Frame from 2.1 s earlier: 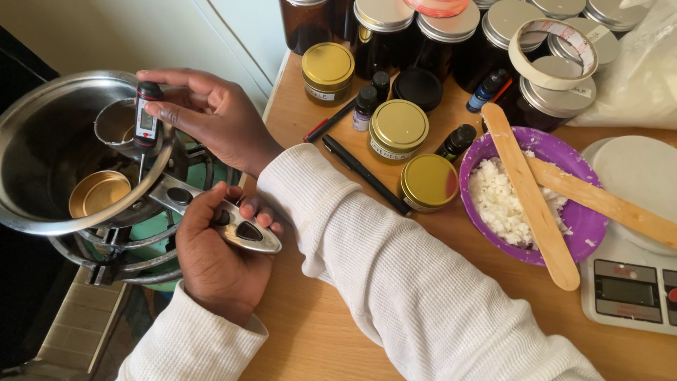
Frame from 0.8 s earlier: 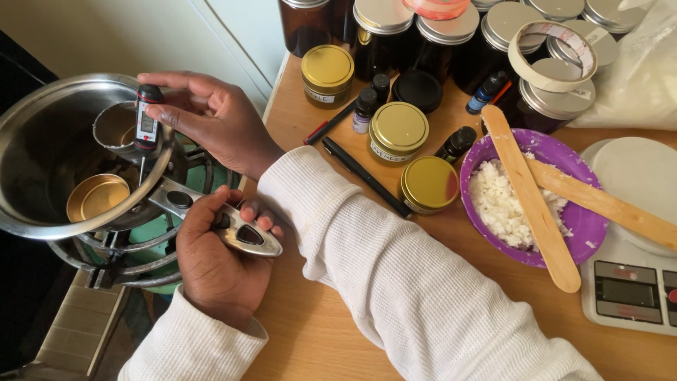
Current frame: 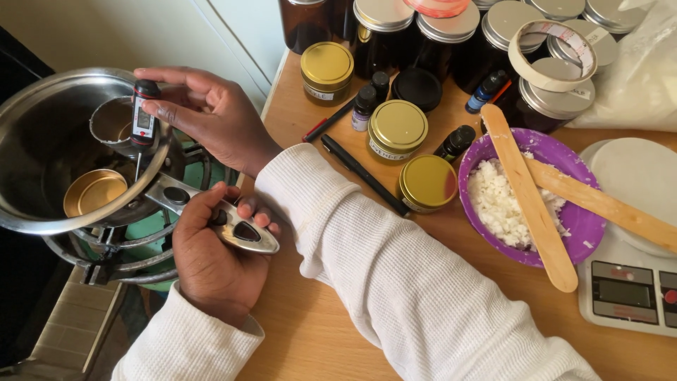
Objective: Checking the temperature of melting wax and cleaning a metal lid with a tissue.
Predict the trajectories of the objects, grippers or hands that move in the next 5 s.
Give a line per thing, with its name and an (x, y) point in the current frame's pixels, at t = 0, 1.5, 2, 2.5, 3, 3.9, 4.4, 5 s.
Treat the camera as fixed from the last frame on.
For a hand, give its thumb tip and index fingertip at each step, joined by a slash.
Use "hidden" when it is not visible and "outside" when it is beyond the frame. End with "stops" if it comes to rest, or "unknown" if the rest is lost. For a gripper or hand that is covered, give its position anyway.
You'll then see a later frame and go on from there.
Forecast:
right hand: (148, 110)/(136, 73) (149, 109)/(139, 73) (148, 109)/(137, 71) (148, 111)/(136, 74) (148, 109)/(137, 72) (150, 110)/(138, 73) (151, 103)/(143, 68) (152, 100)/(146, 63)

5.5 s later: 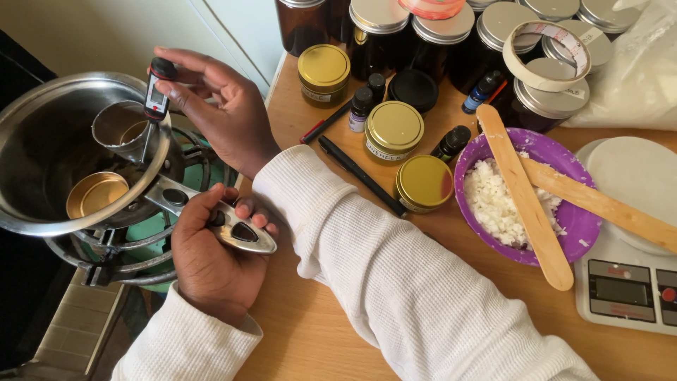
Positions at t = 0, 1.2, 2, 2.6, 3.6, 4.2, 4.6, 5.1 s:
digital probe thermometer: (158, 97) (161, 88) (159, 93) (162, 91) (153, 110) (144, 113) (165, 82) (162, 94)
small metal cup: (124, 130) (90, 128) (68, 145) stops
gold metal lid: (97, 196) (97, 196) (107, 192) (130, 168) (131, 131) stops
right hand: (160, 89)/(157, 50) (165, 84)/(169, 51) (168, 80)/(173, 51) (170, 80)/(176, 49) (166, 91)/(170, 66) (157, 98)/(164, 70) (184, 71)/(195, 49) (176, 79)/(186, 55)

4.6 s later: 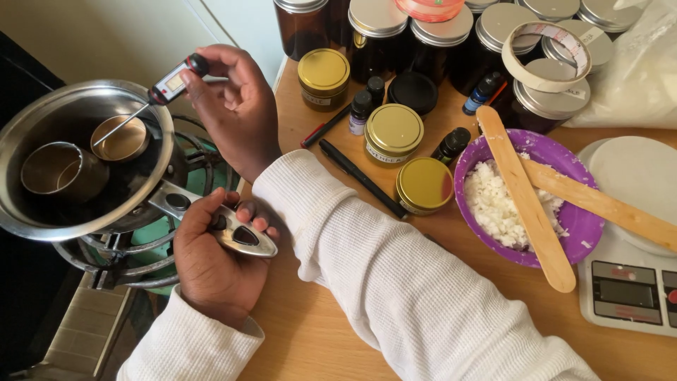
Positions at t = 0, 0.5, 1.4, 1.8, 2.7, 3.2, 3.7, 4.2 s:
digital probe thermometer: (167, 89) (164, 100) (168, 108) (157, 115) (154, 120) stops
right hand: (186, 78)/(196, 56) (178, 86)/(187, 62) (175, 87)/(182, 64) (163, 101)/(164, 71) (158, 107)/(156, 76) (156, 106)/(156, 76) (157, 107)/(154, 78) (157, 110)/(153, 82)

